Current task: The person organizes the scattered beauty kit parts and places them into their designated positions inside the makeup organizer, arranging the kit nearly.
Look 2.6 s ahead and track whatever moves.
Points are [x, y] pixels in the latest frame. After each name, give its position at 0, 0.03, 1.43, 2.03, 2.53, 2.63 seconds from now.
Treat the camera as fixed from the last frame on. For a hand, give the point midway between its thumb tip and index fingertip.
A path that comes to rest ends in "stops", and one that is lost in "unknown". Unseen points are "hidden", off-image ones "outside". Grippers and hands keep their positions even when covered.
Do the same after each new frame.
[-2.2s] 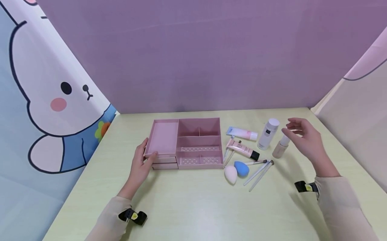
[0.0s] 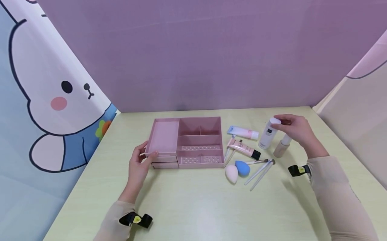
tall white bottle with dark label: [269, 133] [269, 133] [270, 127] [260, 119] [245, 117] [242, 117]
right hand: [272, 121] [272, 121] [274, 115] [264, 107] [249, 104] [246, 103]

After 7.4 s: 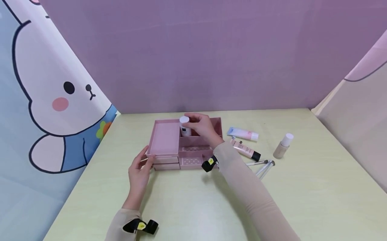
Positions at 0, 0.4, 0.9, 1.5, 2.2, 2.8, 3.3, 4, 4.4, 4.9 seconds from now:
right hand: [182, 119] [189, 116] [198, 119] [217, 125] [248, 124] [274, 123] [291, 128] [289, 136] [286, 137] [286, 137]

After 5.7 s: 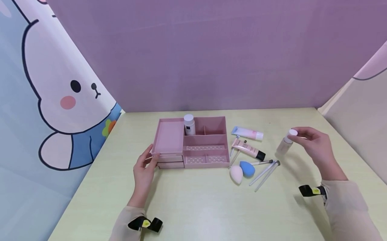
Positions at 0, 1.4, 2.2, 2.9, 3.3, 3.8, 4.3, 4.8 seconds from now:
small beige bottle with white cap: [287, 142] [248, 137] [229, 135] [217, 132] [212, 130] [207, 124] [203, 121] [203, 123]
right hand: [289, 133] [250, 128] [230, 125] [218, 122] [212, 120] [206, 115] [204, 112] [202, 114]

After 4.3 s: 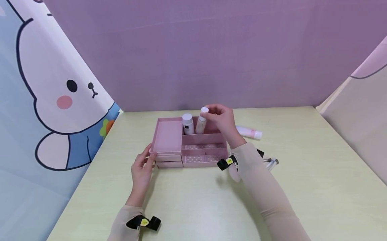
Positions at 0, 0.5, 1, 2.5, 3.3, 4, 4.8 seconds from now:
small beige bottle with white cap: [202, 120] [201, 122] [199, 126] stops
right hand: [202, 111] [201, 113] [198, 119] [199, 122] [221, 124] [235, 131] [242, 143]

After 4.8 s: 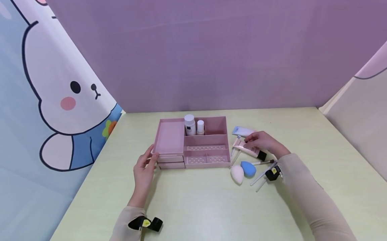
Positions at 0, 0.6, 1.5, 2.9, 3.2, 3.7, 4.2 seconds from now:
pink tube with black cap: [249, 149] [250, 149] [246, 143] [235, 133] [231, 131] [224, 125] [219, 123]
right hand: [244, 144] [243, 145] [242, 133] [237, 121] [234, 118] [229, 115] [224, 113]

